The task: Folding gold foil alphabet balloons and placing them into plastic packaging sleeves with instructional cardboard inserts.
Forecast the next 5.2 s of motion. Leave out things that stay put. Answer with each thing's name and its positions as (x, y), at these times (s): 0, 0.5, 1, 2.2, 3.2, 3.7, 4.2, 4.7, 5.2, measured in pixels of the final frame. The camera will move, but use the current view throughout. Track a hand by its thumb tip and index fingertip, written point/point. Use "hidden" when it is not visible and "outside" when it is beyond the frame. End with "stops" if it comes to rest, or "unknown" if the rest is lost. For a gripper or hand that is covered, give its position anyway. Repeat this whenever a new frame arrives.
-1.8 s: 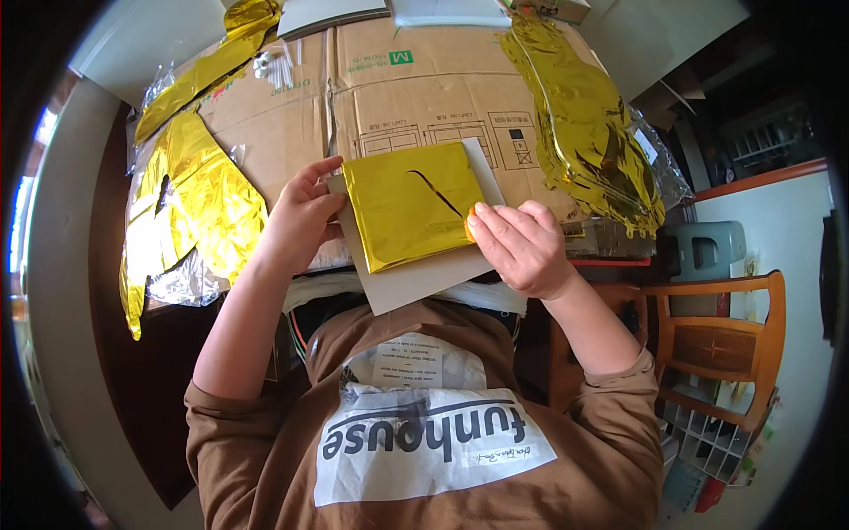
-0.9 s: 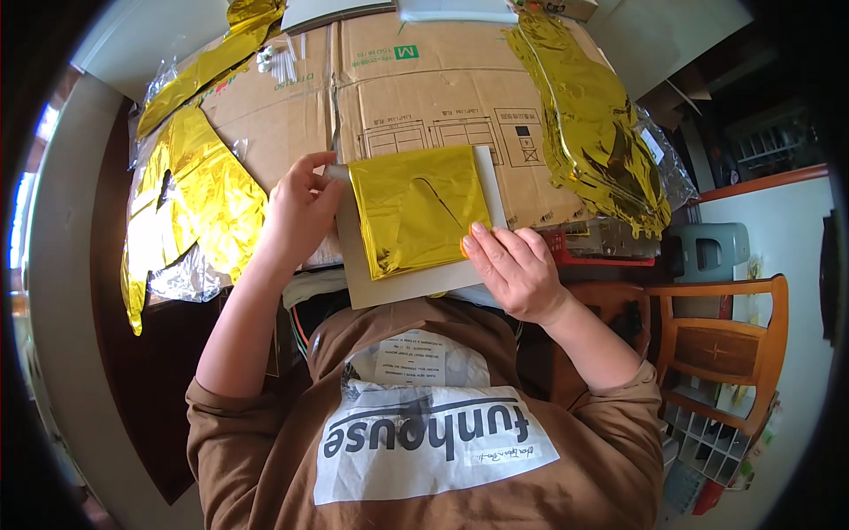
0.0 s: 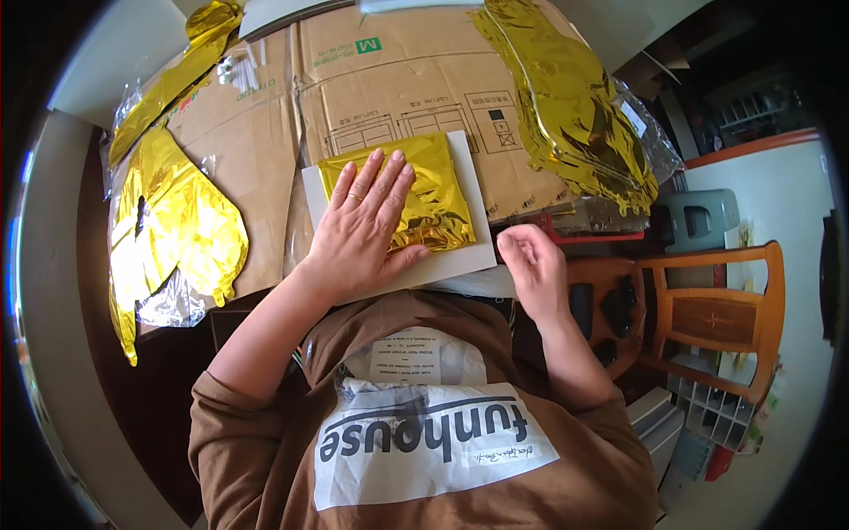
folded gold foil balloon: (405, 201) (401, 202) (405, 224) (400, 278) (424, 226) (405, 200) (399, 193) stops
white cardboard insert: (402, 216) (400, 217) (407, 238) (404, 286) (426, 241) (405, 214) (402, 207) (400, 204) (394, 209)
left hand: (425, 246)/(410, 167) (425, 250)/(412, 170) (409, 194)/(393, 138) (387, 212)/(383, 228) (368, 216)/(379, 216) (345, 191)/(358, 193) (325, 188)/(303, 191) (406, 221)/(370, 149) (408, 224)/(371, 150)
right hand: (497, 239)/(503, 240) (470, 235)/(463, 236) (478, 255)/(470, 250) (491, 293)/(485, 288) (499, 256)/(498, 258) (479, 231)/(478, 232) (468, 225)/(466, 226) (465, 225)/(464, 232) (502, 204)/(519, 204)

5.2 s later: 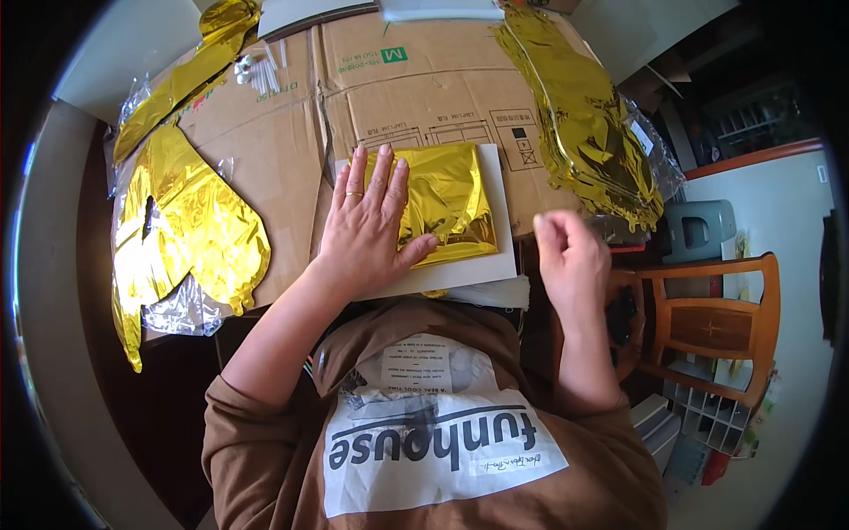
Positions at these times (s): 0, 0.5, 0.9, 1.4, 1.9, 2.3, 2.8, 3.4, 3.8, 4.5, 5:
white cardboard insert: (427, 220) (427, 220) (427, 220) (427, 220) (427, 220) (424, 220) (439, 211) (635, 124) (460, 108) (433, 201) (433, 201)
left hand: (432, 237)/(398, 162) (423, 234)/(384, 162) (418, 216)/(364, 144) (443, 220)/(400, 152) (444, 222)/(399, 149) unknown
right hand: (526, 222)/(541, 221) (433, 205)/(453, 144) (432, 207)/(454, 144) (436, 201)/(455, 145) (484, 194)/(497, 151) (501, 262)/(494, 274) (519, 241)/(511, 249) (673, 204)/(662, 201) (524, 159)/(529, 175) (511, 206)/(524, 183) (444, 203)/(454, 146)

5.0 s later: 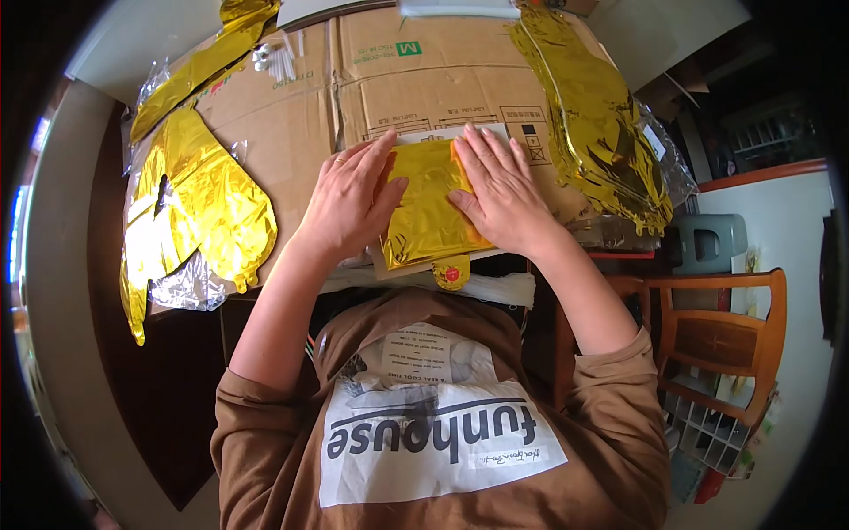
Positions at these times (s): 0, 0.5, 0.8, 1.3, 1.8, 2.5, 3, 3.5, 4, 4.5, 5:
folded gold foil balloon: (432, 201) (430, 197) (430, 197) (429, 194) (423, 187) (401, 182) (423, 184) (425, 168) (427, 169) (425, 161) (425, 157)
small white ribbon roll with straw: hidden hidden hidden hidden hidden (267, 60) (464, 229) hidden hidden hidden hidden
left hand: (399, 184)/(388, 133) (435, 230)/(411, 159) (422, 224)/(398, 153) (405, 271)/(420, 225) (399, 241)/(411, 214) (409, 243)/(409, 230) (397, 235)/(411, 213) (388, 198)/(401, 175) (388, 198)/(401, 179) (391, 198)/(398, 181) (388, 196)/(394, 179)
right hand: (451, 194)/(463, 139) (455, 193)/(466, 139) (464, 196)/(471, 138) (490, 242)/(486, 227) (484, 216)/(484, 211) (270, 73)/(273, 68) (477, 227)/(473, 220) (468, 213)/(459, 181) (472, 252)/(460, 235) (459, 194)/(468, 183) (437, 226)/(428, 202)

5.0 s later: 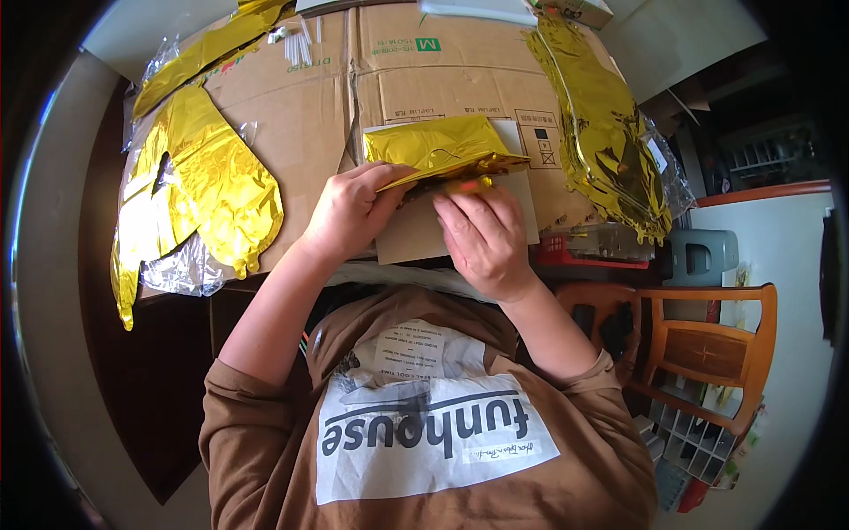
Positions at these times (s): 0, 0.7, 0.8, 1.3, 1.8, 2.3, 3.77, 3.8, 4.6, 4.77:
folded gold foil balloon: (440, 151) (439, 148) (439, 148) (442, 161) (441, 158) (443, 152) (442, 145) (443, 148) (448, 186) (451, 190)
left hand: (400, 187)/(409, 171) (400, 180)/(399, 164) (399, 177)/(397, 163) (400, 181)/(400, 165) (404, 196)/(422, 169) (406, 168)/(409, 144) (406, 175)/(427, 153) (407, 184)/(427, 161) (387, 205)/(384, 122) (394, 181)/(391, 112)
right hand: (449, 220)/(443, 195) (438, 219)/(428, 187) (438, 219)/(430, 189) (485, 212)/(494, 184) (467, 217)/(456, 197) (462, 182)/(471, 160) (434, 213)/(440, 178) (444, 222)/(448, 190) (467, 195)/(483, 138) (468, 202)/(486, 143)

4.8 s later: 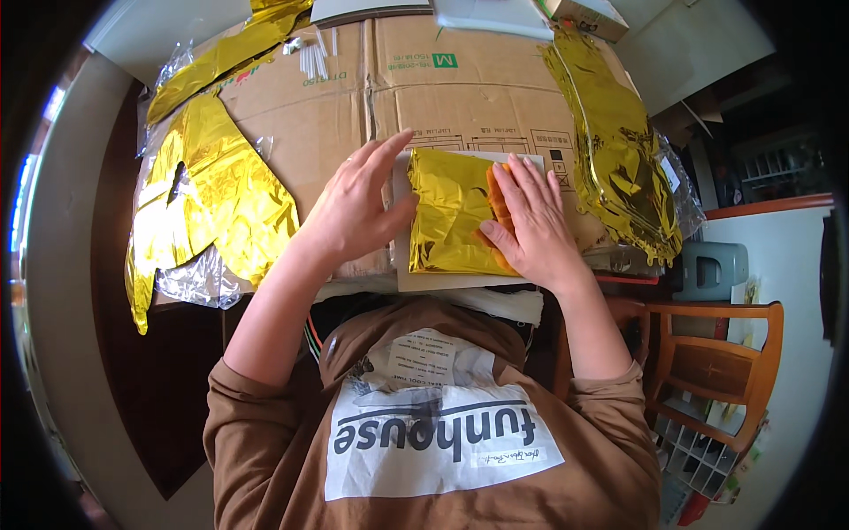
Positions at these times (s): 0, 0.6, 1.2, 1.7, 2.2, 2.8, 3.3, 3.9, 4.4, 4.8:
folded gold foil balloon: (466, 212) (480, 221) stops
left hand: (410, 204)/(408, 134) (440, 233)/(436, 154) (423, 188)/(421, 140) (408, 176)/(419, 161) (406, 174)/(411, 157) (411, 172)/(402, 174) (413, 175)/(405, 173) (412, 179)/(404, 181) (412, 171)/(389, 181) (401, 176)/(387, 166)
right hand: (482, 224)/(501, 165) (506, 210)/(519, 154) (487, 224)/(506, 164) (488, 220)/(509, 161) unknown

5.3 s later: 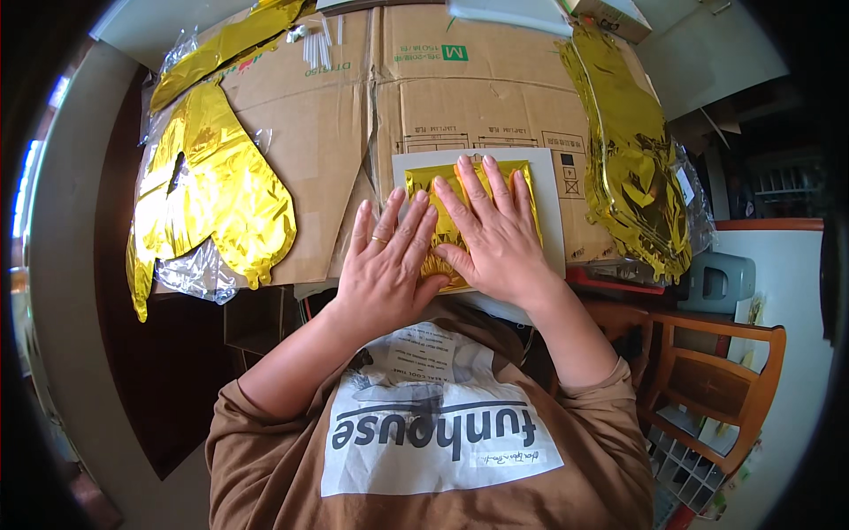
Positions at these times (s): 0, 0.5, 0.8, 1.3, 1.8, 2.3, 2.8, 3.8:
left hand: (440, 274)/(432, 206) (491, 241)/(447, 157) (491, 246)/(446, 164) (497, 249)/(457, 167) (494, 251)/(454, 165) (475, 243)/(423, 150) (475, 245)/(446, 167) (454, 250)/(421, 157)
right hand: (440, 246)/(442, 181) (443, 240)/(444, 172) (474, 227)/(482, 163) (525, 210)/(549, 164) (504, 208)/(516, 159) (489, 229)/(516, 166) unknown

